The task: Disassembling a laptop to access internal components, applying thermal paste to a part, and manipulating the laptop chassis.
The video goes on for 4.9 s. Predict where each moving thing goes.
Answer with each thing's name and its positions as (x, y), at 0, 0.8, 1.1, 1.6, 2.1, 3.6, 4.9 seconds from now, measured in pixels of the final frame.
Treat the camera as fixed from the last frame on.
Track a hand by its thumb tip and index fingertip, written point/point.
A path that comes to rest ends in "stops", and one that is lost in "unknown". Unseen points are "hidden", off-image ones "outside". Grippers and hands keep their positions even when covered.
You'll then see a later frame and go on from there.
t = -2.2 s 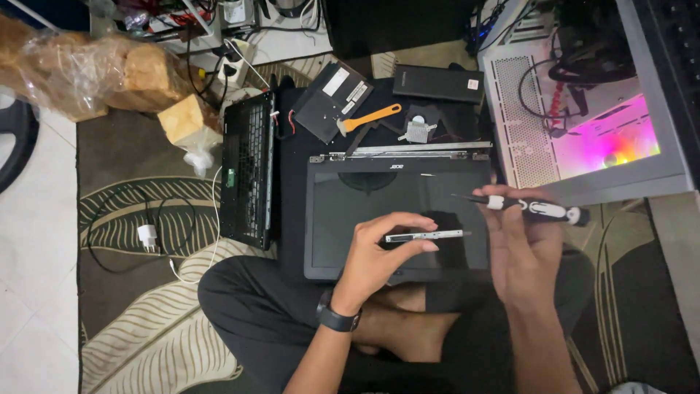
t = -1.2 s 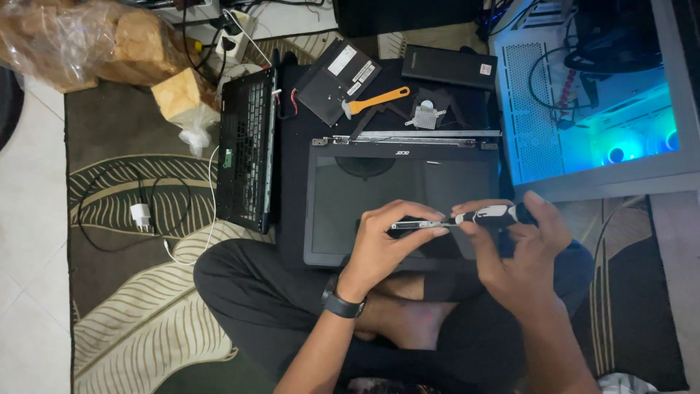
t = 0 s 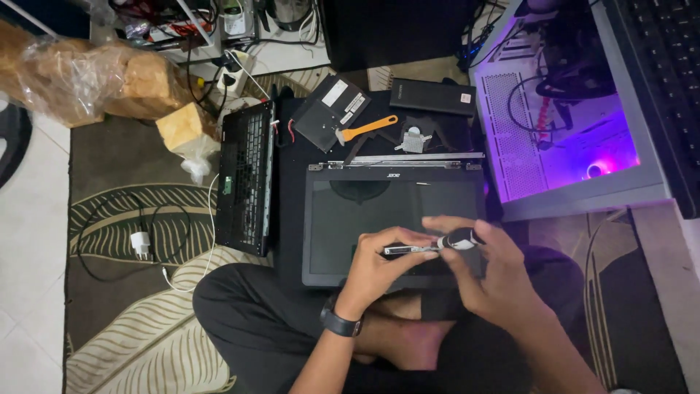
black and white screwdriver: (457, 240) (458, 242) (458, 241) (455, 245) (453, 250) (452, 244) (481, 238)
left hand: (433, 255)/(431, 248) (431, 254)/(429, 246) (433, 254)/(431, 246) (434, 255)/(431, 248) (432, 253)/(427, 249) (433, 255)/(431, 247) (421, 246)/(424, 238)
right hand: (448, 252)/(476, 219) (437, 258)/(483, 227) (446, 253)/(473, 222) (434, 255)/(465, 238) (425, 256)/(454, 257) (439, 249)/(448, 245) (479, 235)/(502, 207)

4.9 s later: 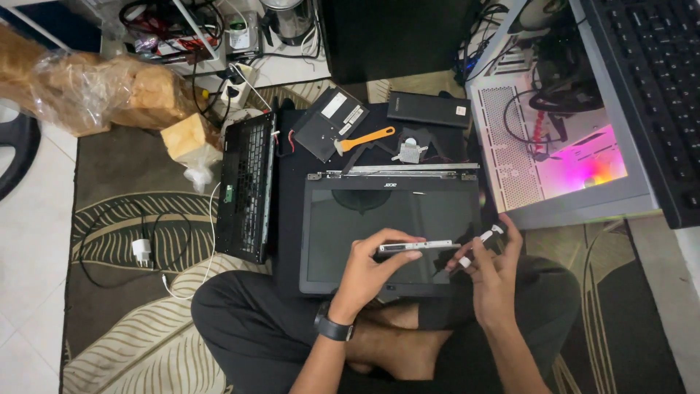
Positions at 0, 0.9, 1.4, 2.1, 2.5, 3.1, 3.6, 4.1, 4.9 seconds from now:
silver optical drive: (417, 246) (411, 282) (436, 266) (426, 262) (427, 262) (427, 261) (439, 242) (371, 215) (321, 193)
black and white screwdriver: (478, 245) (470, 289) (491, 283) (482, 278) (484, 276) (481, 277) (494, 267) (422, 214) (363, 183)
left hand: (418, 252)/(421, 244) (387, 258)/(402, 242) (403, 271)/(410, 238) (415, 288)/(417, 247) (415, 286)/(416, 246) (415, 286)/(415, 245) (415, 306)/(415, 245) (336, 250)/(338, 244) (326, 247)/(329, 242)
right hand: (476, 242)/(498, 215) (447, 286)/(446, 293) (474, 273)/(471, 274) (463, 269)/(460, 270) (463, 268)/(460, 268) (463, 266)/(456, 266) (465, 265)/(472, 232) (396, 225)/(404, 175) (342, 196)/(346, 151)

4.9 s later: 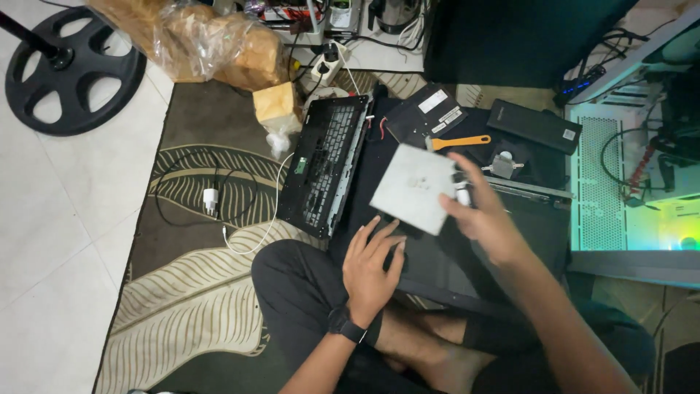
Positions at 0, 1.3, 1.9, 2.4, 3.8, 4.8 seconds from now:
silver optical drive: (415, 188) (546, 121) (543, 130) stops
black and white screwdriver: (462, 188) (594, 124) (589, 128) (528, 207) (488, 181) (484, 247)
left hand: (402, 243)/(405, 238) (402, 244)/(407, 239) (404, 244)/(408, 239) (404, 244)/(408, 239) (401, 245)/(407, 240) (309, 235)/(316, 186)
right hand: (438, 196)/(449, 152) (574, 133)/(589, 115) (570, 131)/(582, 116) (504, 216)/(510, 198) (486, 187)/(483, 174) (490, 250)/(482, 237)

